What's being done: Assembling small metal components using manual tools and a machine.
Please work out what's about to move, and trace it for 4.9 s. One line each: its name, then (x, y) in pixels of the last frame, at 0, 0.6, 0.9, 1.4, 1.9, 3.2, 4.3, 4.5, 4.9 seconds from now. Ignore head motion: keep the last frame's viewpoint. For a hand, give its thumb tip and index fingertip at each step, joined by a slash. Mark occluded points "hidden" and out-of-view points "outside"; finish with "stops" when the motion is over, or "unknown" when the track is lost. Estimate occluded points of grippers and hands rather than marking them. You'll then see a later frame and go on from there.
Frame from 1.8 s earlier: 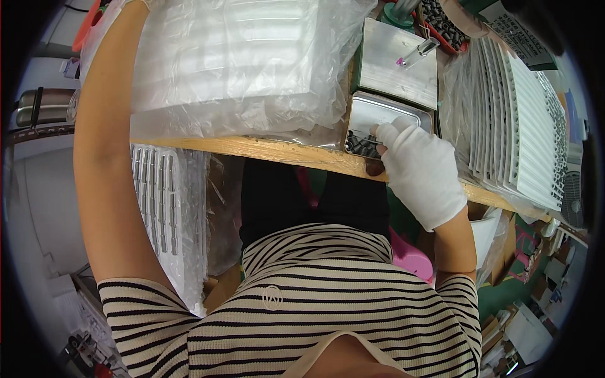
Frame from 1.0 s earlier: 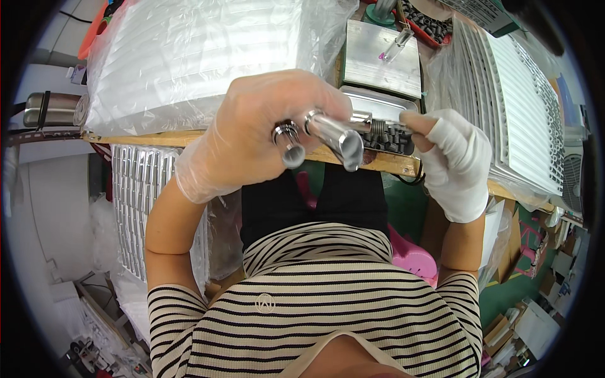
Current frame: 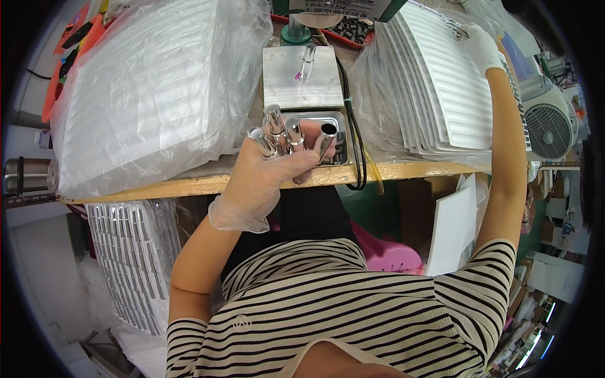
curved metal tweezers: hidden (398, 134) (347, 62) (342, 97) (328, 170) (188, 237) (169, 247) (171, 246) hidden
bunch of chrome tubes: (277, 135) (321, 172) (280, 62) (266, 135) (238, 221) (164, 330) (161, 328) (158, 325) hidden
assembled chrome tube: (308, 59) (308, 59) (331, 68) (318, 127) (278, 247) hidden hidden hidden hidden
chrome tube barrel: (323, 142) (340, 152) (304, 61) stops
short chrome tube insert: (457, 30) (369, 139) hidden hidden hidden hidden hidden hidden hidden
white grooved tray in plastic wrap: (147, 94) (147, 94) (147, 94) (147, 94) (147, 94) (147, 94) (147, 94) (147, 94) (117, 135)
left hand: (313, 156)/(314, 131) (327, 159)/(329, 140) (305, 82)/(294, 66) (299, 142)/(289, 140) (278, 252)/(269, 236) (170, 334)/(158, 329) (178, 326)/(157, 322) (178, 323)/(157, 319) (173, 323)/(156, 316)
right hand: (460, 32)/(458, 24) (358, 148)/(356, 127) (326, 75)/(334, 66) (335, 101)/(329, 99) (321, 195)/(299, 184) (178, 252)/(175, 231) (167, 257)/(159, 248) (168, 255)/(160, 247) (122, 161)/(105, 149)

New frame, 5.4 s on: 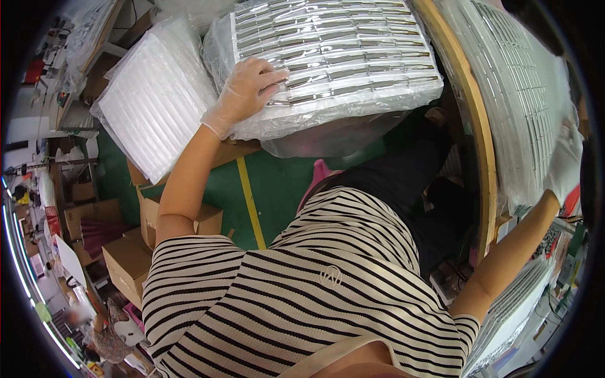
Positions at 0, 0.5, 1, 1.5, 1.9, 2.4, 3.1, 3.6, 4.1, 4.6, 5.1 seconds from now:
curved metal tweezers: hidden hidden (474, 66) (366, 92) (378, 98) hidden hidden hidden hidden hidden (492, 265)
white grooved tray in plastic wrap: (539, 85) (568, 98) (430, 16) (322, 55) (341, 53) (383, 59) (506, 131) stops
chrome tube barrel: hidden hidden hidden hidden hidden hidden hidden hidden hidden (532, 174) (509, 232)
left hand: (276, 87)/(286, 75) (282, 90)/(286, 78) (260, 92)/(263, 83) (255, 125)/(250, 118) (314, 99)/(325, 66) (314, 92)/(325, 66) (315, 94)/(315, 66) (335, 95)/(324, 62) (515, 123)/(519, 119) (523, 180)/(531, 178) (502, 237)/(510, 232)
right hand: (565, 129)/(565, 118) (568, 129)/(576, 121) (471, 45)/(452, 10) (380, 87)/(366, 74) (386, 96)/(378, 81) (518, 215)/(527, 198) (460, 338)/(460, 331) (451, 264)/(440, 256) (440, 263)/(425, 258) (483, 273)/(495, 258) (490, 277)/(493, 274)

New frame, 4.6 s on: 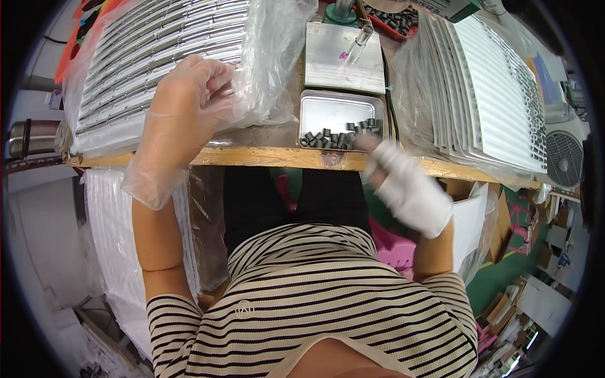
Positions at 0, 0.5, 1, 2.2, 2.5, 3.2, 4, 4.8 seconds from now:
curved metal tweezers: hidden (378, 138) (379, 146) hidden hidden (429, 119) (372, 40) (447, 138)
chrome tube barrel: (359, 43) (359, 43) (359, 43) (359, 43) (359, 43) (359, 43) (360, 39) (394, 182)
chrome tube barrel: (219, 83) (294, 153) (293, 139) (352, 124) (360, 121) (362, 116) (325, 29) (353, 41)
short chrome tube insert: hidden hidden hidden (530, 105) (535, 104) (394, 118) hidden hidden
left hand: (226, 106)/(227, 84) (299, 169)/(294, 154) (293, 147)/(291, 129) (340, 139)/(349, 119) (346, 134)/(355, 114) (347, 129)/(367, 107) (330, 51)/(326, 33) (374, 196)/(384, 185)
right hand: (372, 175)/(360, 144) (395, 147)/(395, 140) (394, 158)/(388, 146) (532, 111)/(532, 101) (533, 102)/(535, 94) (389, 133)/(398, 122) (358, 49)/(366, 39) (423, 161)/(381, 145)

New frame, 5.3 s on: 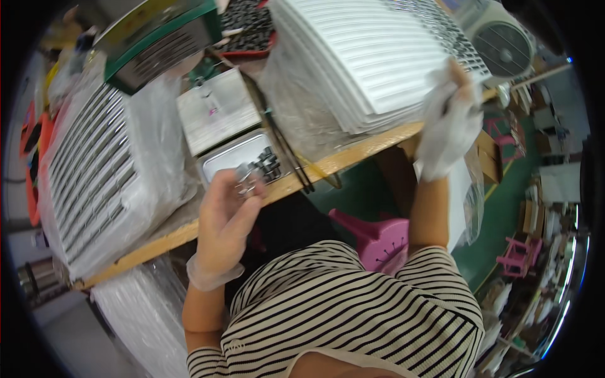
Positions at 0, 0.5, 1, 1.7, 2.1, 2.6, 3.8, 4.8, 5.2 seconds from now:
chrome tube barrel: (248, 180) (204, 201) (214, 202) (239, 202) (242, 197) (240, 196) (246, 185) (250, 176) (257, 175)
group of short chrome tubes: (463, 55) (467, 68) (447, 73) (411, 80) stops
group of short chrome tubes: hidden (453, 41) (453, 41) (464, 49) (454, 52) (411, 53) stops
group of short chrome tubes: hidden (421, 5) (421, 5) (421, 5) (421, 5) (421, 5) (408, 11) (364, 16) (361, 14)
left hand: (258, 198)/(254, 183) (241, 187)/(243, 174) (249, 195)/(259, 183) (273, 199)/(278, 189) (275, 194)/(281, 183) (276, 192)/(282, 182) (279, 180)/(287, 169) (281, 174)/(292, 163) (288, 174)/(298, 164)
right hand: (458, 82)/(445, 63) (485, 56)/(484, 58) (472, 63)/(469, 66) (485, 48)/(481, 49) (469, 44)/(473, 46) (450, 31)/(447, 35) (446, 8)/(446, 12) (435, 3)/(433, 4) outside

